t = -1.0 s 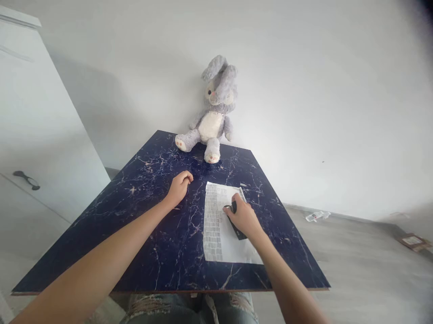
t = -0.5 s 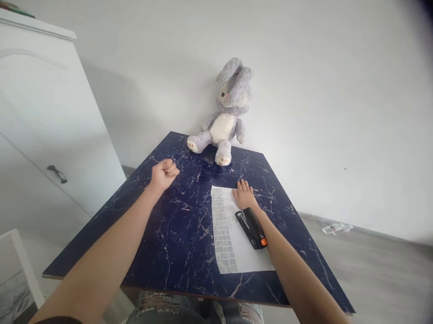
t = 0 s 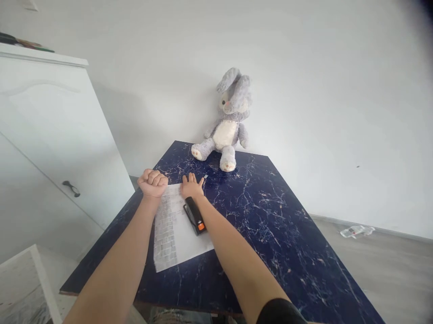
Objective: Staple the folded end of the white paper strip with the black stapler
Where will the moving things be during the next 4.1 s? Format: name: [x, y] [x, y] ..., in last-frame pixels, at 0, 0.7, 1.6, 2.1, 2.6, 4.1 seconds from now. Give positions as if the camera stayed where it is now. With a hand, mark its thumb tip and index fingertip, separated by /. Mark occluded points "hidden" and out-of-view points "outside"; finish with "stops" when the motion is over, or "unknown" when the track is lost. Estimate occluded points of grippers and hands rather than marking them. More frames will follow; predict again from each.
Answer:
white printed paper: [177, 229] [173, 231] [205, 219] [207, 219] [205, 221] [209, 219]
black stapler: [194, 216] [194, 216] [194, 216] [226, 209] [222, 215] [228, 212]
left hand: [150, 173]/[147, 181] [153, 172]/[151, 182] [206, 191]/[213, 188] [205, 194]/[212, 188] [198, 184]/[202, 183] [230, 198]/[230, 192]
right hand: [183, 183]/[185, 175] [173, 182]/[177, 174] [225, 187]/[220, 186] [231, 222]/[225, 215] [229, 224]/[219, 210] [226, 206]/[225, 195]

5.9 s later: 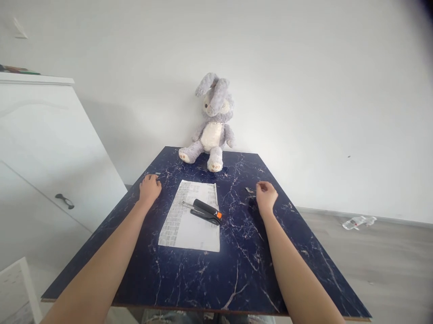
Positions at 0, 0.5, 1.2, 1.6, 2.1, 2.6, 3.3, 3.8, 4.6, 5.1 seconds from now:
white printed paper: [192, 218] [192, 218] [192, 218] [192, 218] [192, 218] [192, 218] [192, 218] [192, 218] [189, 210] [184, 208]
black stapler: [206, 212] [206, 212] [209, 212] [209, 213] [210, 213] [210, 214] [215, 211] [209, 225] [226, 203] [220, 209]
left hand: [158, 181]/[158, 175] [163, 185]/[168, 180] [190, 201]/[199, 198] [189, 202]/[202, 195] [192, 208]/[198, 204] [191, 211]/[194, 211] [189, 215]/[196, 210] [196, 231]/[196, 210] [199, 217]/[204, 198] [197, 230]/[210, 220]
right hand: [258, 186]/[256, 186] [260, 188]/[259, 188] [205, 213]/[204, 209] [206, 212]/[204, 209] [207, 213]/[205, 209] [207, 213]/[205, 209] [214, 204]/[212, 203] [200, 226]/[199, 218] [220, 202]/[220, 198] [215, 200]/[212, 199]

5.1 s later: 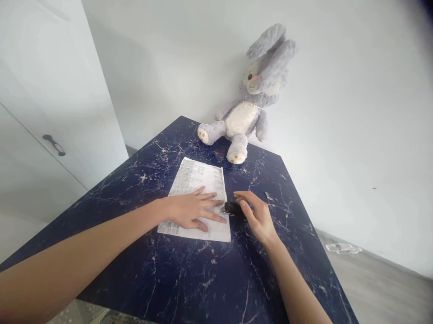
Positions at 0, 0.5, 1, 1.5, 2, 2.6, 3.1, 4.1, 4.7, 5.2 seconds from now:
white printed paper: [197, 198] [196, 197] [196, 197] [196, 197] [196, 197] [196, 198] [194, 217] [248, 254] [161, 218] [192, 226]
black stapler: [235, 209] [228, 207] [226, 208] [225, 207] [225, 208] [236, 211] [203, 205] [268, 254] [268, 254] [207, 217]
right hand: [241, 201]/[233, 198] [235, 198]/[228, 202] [232, 200]/[228, 204] [232, 200]/[228, 205] [231, 200]/[229, 206] [234, 212]/[237, 208] [205, 208]/[207, 203] [244, 199]/[248, 186] [169, 163]/[174, 153] [203, 226]/[195, 201]

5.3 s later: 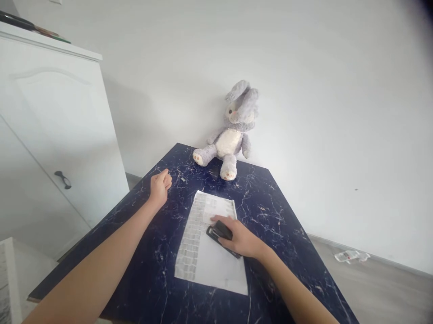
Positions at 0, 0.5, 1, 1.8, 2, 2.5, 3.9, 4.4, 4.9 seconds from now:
white printed paper: [211, 243] [223, 240] [218, 243] stops
black stapler: [223, 237] [222, 223] [224, 224] [219, 209] [222, 208] [261, 203] [215, 232] [214, 232] [213, 239]
left hand: [169, 170]/[162, 185] [206, 213]/[211, 208] [201, 189]/[208, 194] [203, 190]/[212, 199] [208, 200]/[211, 200] [215, 206]/[214, 206] [202, 217]/[210, 215] [187, 240]/[211, 223] [208, 234]/[221, 221]
right hand: [220, 239]/[212, 224] [227, 229]/[220, 210] [244, 230]/[230, 220] [232, 222]/[219, 214] [235, 219]/[224, 212] [265, 209]/[266, 205] [258, 204]/[259, 206] [218, 241]/[214, 228] [216, 242]/[212, 230]

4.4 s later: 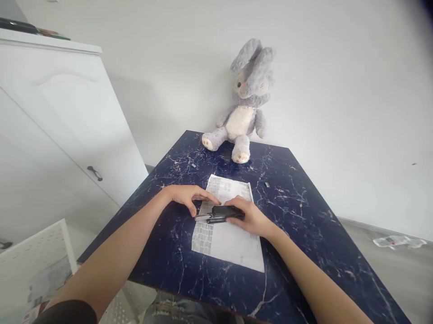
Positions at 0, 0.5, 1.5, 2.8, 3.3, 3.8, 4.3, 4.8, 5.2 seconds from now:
white printed paper: [227, 225] [227, 225] [227, 225] [227, 225] [227, 225] [176, 219] [178, 220] [177, 221] [216, 241]
black stapler: [225, 214] [224, 220] [237, 201] [246, 195] [225, 196] [189, 188] [182, 193] stops
small strip of staples: [194, 166] [194, 166] [194, 166] [194, 166] [194, 166] [189, 165] [185, 164] [195, 168] [205, 172]
left hand: [198, 221]/[221, 206] [219, 216]/[232, 203] [194, 173]/[194, 165] [195, 172]/[198, 170] [186, 169]/[191, 168] [164, 162]/[162, 171] [170, 163]/[157, 173] [171, 162]/[158, 172] [173, 162]/[160, 172]
right hand: [229, 223]/[225, 210] [227, 223]/[223, 212] [237, 204]/[239, 197] [245, 197]/[248, 192] [232, 201]/[230, 192] [200, 191]/[200, 184] [190, 166]/[188, 166] [184, 186]/[182, 188] [217, 198]/[212, 199]

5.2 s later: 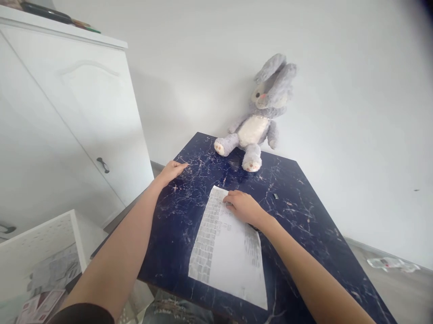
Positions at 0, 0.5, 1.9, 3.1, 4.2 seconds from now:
white printed paper: [227, 248] [251, 245] stops
black stapler: [210, 199] [210, 199] [258, 211] [266, 213] [261, 220]
small strip of staples: [221, 178] [238, 187] hidden hidden hidden
left hand: [188, 164]/[174, 172] [240, 197]/[238, 187] [240, 212]/[238, 209] [246, 202]/[242, 198] [238, 192]/[233, 189]
right hand: [229, 204]/[223, 204] [238, 190]/[240, 190] [249, 214]/[247, 205] [259, 209]/[254, 205] [267, 226]/[255, 210]

